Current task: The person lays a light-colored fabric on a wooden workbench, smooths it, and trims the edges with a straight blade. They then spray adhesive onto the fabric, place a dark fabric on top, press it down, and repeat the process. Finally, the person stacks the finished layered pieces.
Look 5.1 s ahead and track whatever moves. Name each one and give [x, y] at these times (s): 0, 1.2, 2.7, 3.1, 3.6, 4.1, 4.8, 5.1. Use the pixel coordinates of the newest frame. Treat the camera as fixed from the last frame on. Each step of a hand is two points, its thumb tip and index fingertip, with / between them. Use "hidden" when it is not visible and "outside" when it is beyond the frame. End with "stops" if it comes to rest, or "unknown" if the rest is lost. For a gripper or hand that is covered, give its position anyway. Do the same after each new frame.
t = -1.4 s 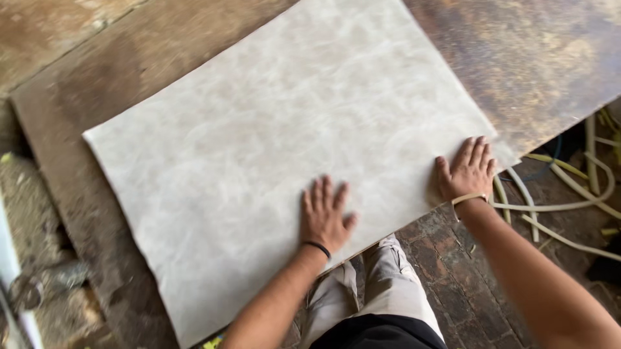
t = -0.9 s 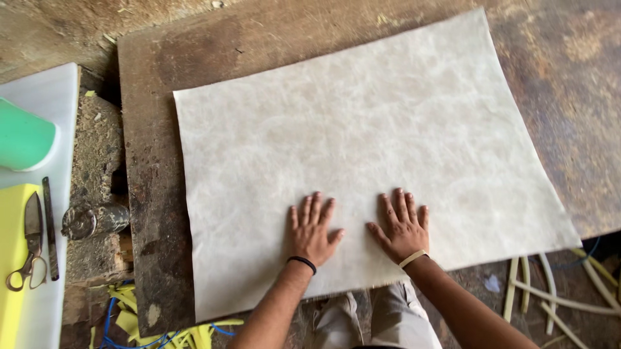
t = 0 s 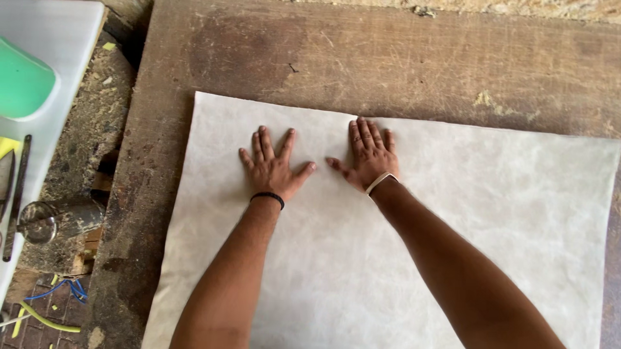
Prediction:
left hand: [313, 165]/[290, 129] [313, 175]/[288, 143] [260, 318]/[236, 287] [245, 289]/[214, 263] [240, 241]/[209, 212] [251, 203]/[224, 165] [247, 197]/[221, 163] [245, 268]/[223, 234]
right hand: [328, 158]/[355, 120] [539, 160]/[595, 144] outside/[374, 332] [297, 334]/[307, 289] [239, 232]/[248, 190] [219, 145]/[234, 110] [258, 206]/[275, 175] [316, 305]/[338, 276]

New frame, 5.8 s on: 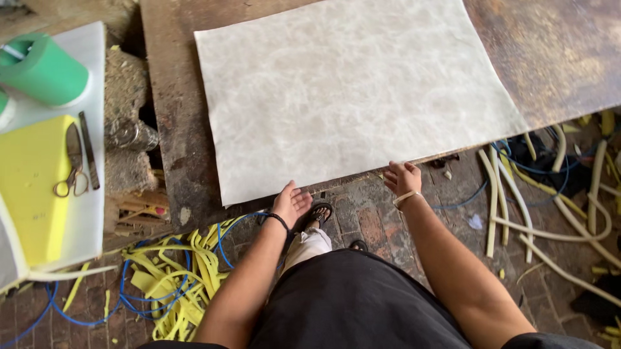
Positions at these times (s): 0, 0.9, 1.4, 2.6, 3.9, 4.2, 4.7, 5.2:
light grey fabric sheet with white foam backing: [344, 87] [451, 109] outside hidden outside outside hidden outside
left hand: [293, 181]/[303, 190] [400, 115]/[406, 113] [585, 258]/[585, 256] outside outside outside outside outside
right hand: [392, 161]/[394, 162] [570, 167]/[562, 159] outside unknown

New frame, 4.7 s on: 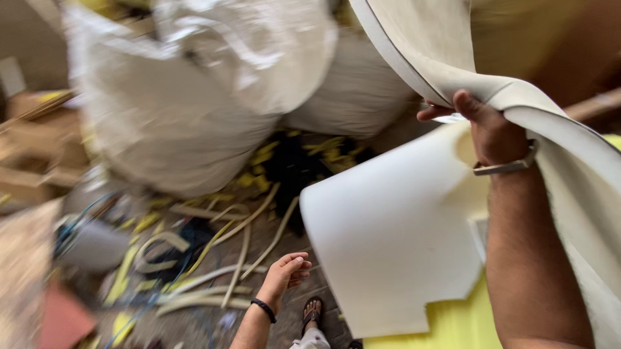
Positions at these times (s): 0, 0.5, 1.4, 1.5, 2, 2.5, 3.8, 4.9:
light grey fabric sheet with white foam backing: [505, 107] [100, 247] outside outside outside outside outside outside
left hand: [300, 259]/[306, 257] outside unknown
right hand: [460, 89]/[436, 87] [163, 235]/[160, 232] outside outside outside outside outside outside

